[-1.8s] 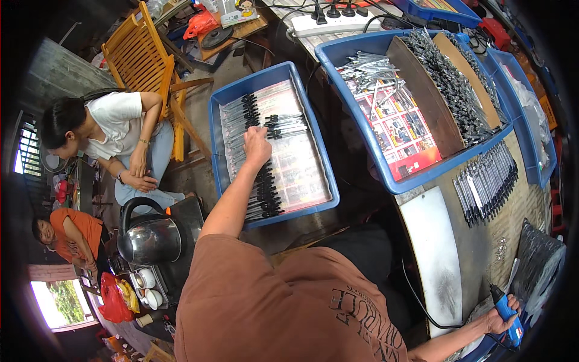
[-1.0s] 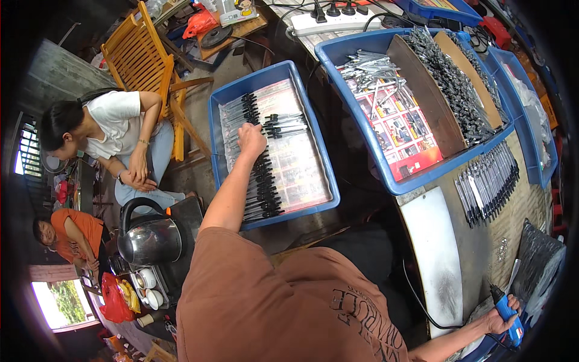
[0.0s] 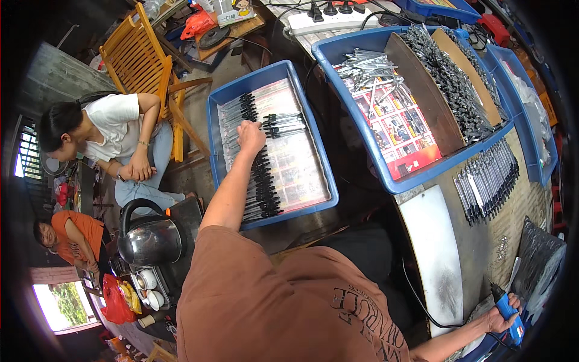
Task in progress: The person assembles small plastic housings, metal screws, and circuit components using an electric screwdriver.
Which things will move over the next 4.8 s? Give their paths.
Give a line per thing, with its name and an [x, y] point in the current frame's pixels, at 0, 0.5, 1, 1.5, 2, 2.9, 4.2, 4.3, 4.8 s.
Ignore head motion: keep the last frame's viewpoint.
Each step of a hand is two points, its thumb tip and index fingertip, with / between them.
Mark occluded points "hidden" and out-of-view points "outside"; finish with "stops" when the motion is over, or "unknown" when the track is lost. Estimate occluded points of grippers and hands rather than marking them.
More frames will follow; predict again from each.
left hand: [258, 133]/[262, 125] [256, 138]/[261, 130] [261, 143]/[267, 135] [262, 142]/[267, 135] [263, 143]/[266, 139] [263, 138]/[264, 132] [462, 244]/[477, 247] [475, 244]/[489, 251] [489, 243]/[498, 246]

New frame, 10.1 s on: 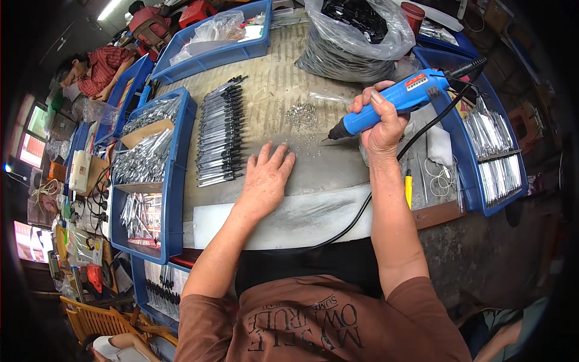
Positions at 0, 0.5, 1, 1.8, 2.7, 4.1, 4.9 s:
left hand: [274, 176]/[290, 153] [288, 174]/[306, 156] [280, 182]/[301, 161] [254, 183]/[274, 164] [265, 177]/[286, 162] [240, 188]/[256, 167] [220, 165]/[219, 158]

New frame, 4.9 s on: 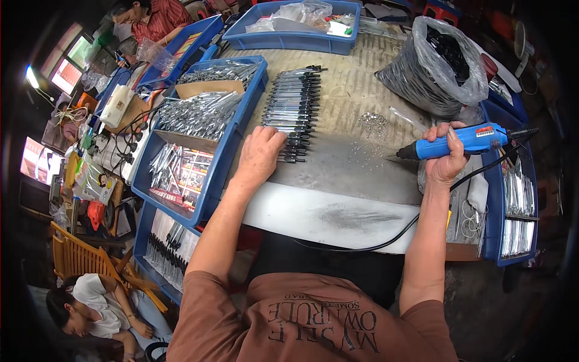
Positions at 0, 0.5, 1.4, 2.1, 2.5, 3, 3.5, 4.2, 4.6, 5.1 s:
metal compass with black head: [280, 159] [279, 158] [328, 174] [334, 170] [341, 160] [343, 160] stops
left hand: [280, 144]/[282, 137] [275, 143]/[284, 137] [316, 176]/[322, 171] [330, 173]/[330, 166] [337, 162]/[335, 155] stops

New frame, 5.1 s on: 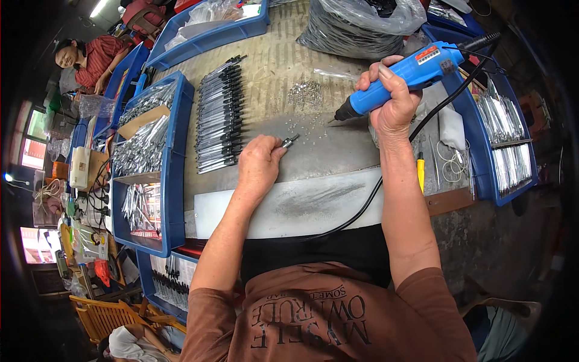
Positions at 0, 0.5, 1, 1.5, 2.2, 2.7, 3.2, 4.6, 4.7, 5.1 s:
blue electric screwdriver: [401, 78] [401, 79] [401, 77] [402, 78] [401, 79] [385, 82] [325, 77] [281, 71] [283, 72] [327, 77]
left hand: [281, 148]/[276, 144] [284, 147]/[277, 143] [280, 148]/[275, 144] [281, 149]/[276, 145] [283, 150]/[277, 147] [287, 150]/[281, 147] [291, 149]/[284, 150] [289, 148]/[288, 148] stops
right hand: [385, 70]/[387, 59] [383, 70]/[385, 60] [383, 68]/[386, 59] [384, 69]/[388, 58] [383, 69]/[386, 60] [369, 74]/[368, 61] [290, 98]/[299, 67] [259, 114]/[258, 93] [260, 116]/[259, 98] [283, 103]/[292, 67]

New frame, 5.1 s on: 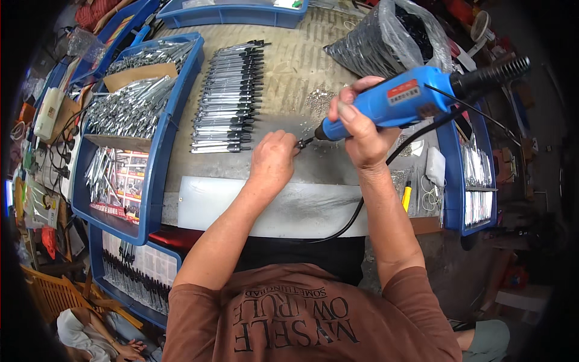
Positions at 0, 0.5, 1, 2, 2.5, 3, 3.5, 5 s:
blue electric screwdriver: [385, 103] [407, 117] [395, 109] [360, 87] [337, 74] [411, 123] stops
metal compass with black head: [297, 146] [302, 145] [302, 146] [302, 151] [303, 149] [294, 169] [283, 176] [280, 175]
metal compass with black head: [221, 150] [221, 150] [221, 150] [221, 150] [221, 150] [221, 150] [221, 150] [283, 151]
left hand: [295, 150]/[293, 145] [302, 149]/[299, 145] [302, 149]/[297, 148] [303, 150]/[299, 150] [302, 148]/[300, 149] [295, 171]/[291, 168] [277, 175]/[277, 169] [279, 153]/[281, 146]
right hand: [338, 110]/[353, 80] [389, 107]/[397, 92] [374, 103]/[382, 87] [326, 96]/[338, 78] [303, 97]/[312, 82] [396, 110]/[404, 99] [403, 116]/[409, 105] [402, 114]/[406, 105]

